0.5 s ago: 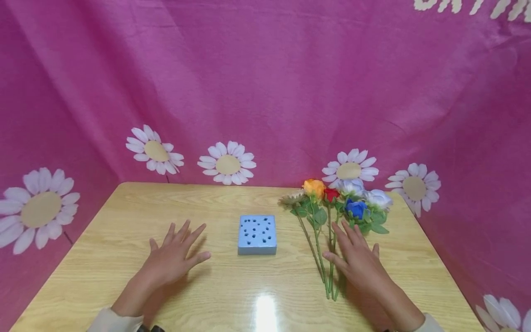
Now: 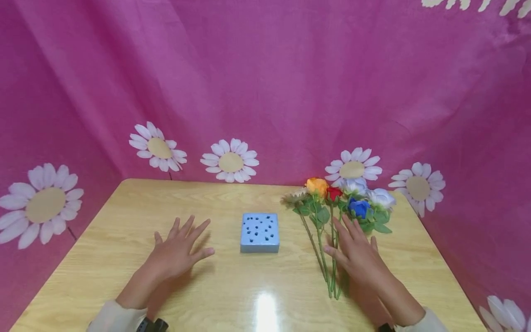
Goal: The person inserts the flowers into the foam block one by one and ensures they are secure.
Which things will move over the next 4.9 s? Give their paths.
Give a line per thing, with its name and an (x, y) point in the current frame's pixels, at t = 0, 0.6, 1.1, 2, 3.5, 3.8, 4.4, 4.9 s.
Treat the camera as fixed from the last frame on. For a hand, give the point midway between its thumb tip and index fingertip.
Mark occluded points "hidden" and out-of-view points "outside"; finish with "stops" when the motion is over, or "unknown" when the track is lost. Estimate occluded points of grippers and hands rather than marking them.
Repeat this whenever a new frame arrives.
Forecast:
left hand: (218, 230) (229, 231) (244, 228) (252, 225) stops
right hand: (329, 229) (327, 229) (321, 232) (314, 236) (314, 238) (316, 233) (307, 235) (303, 237)

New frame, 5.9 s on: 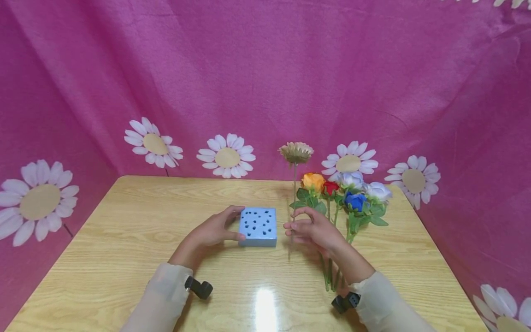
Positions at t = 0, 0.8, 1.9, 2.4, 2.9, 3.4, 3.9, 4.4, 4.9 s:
cream gerbera daisy: (295, 185) (282, 166) (263, 158) (259, 161) (259, 172) stops
right hand: (293, 218) (277, 199) (257, 191) (255, 195) (253, 202) (253, 204) (253, 203) (260, 204) (264, 208)

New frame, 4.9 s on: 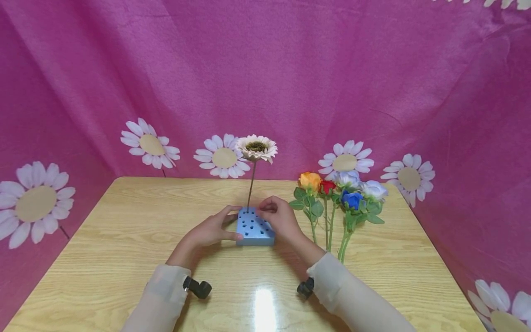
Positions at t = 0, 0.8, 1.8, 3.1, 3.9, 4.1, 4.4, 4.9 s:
right hand: (262, 208) (268, 213) (282, 217) (314, 228) (316, 232) stops

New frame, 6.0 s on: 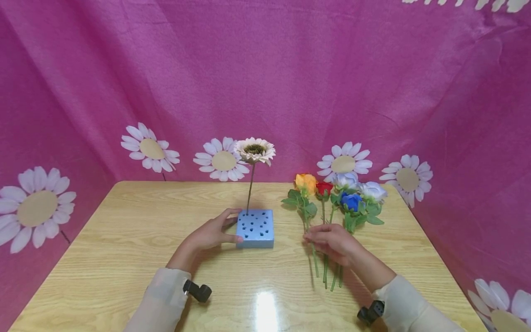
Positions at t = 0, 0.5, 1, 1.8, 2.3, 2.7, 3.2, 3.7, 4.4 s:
orange rose: (304, 217) (300, 217) (299, 218) (297, 215) (297, 209) (296, 202) (293, 192) (292, 182) (293, 169)
right hand: (309, 230) (304, 231) (301, 235) (298, 237) (298, 237) (296, 235) (293, 232) (289, 225) (285, 214)

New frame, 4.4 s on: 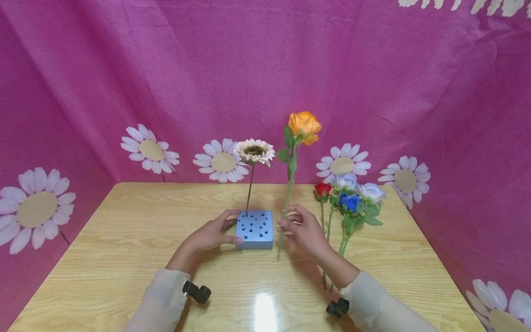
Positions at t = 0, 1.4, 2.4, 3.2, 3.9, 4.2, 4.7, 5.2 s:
orange rose: (292, 170) (288, 153) (278, 152) (272, 152) (273, 158) stops
right hand: (284, 215) (273, 196) (266, 192) (262, 195) (261, 203) stops

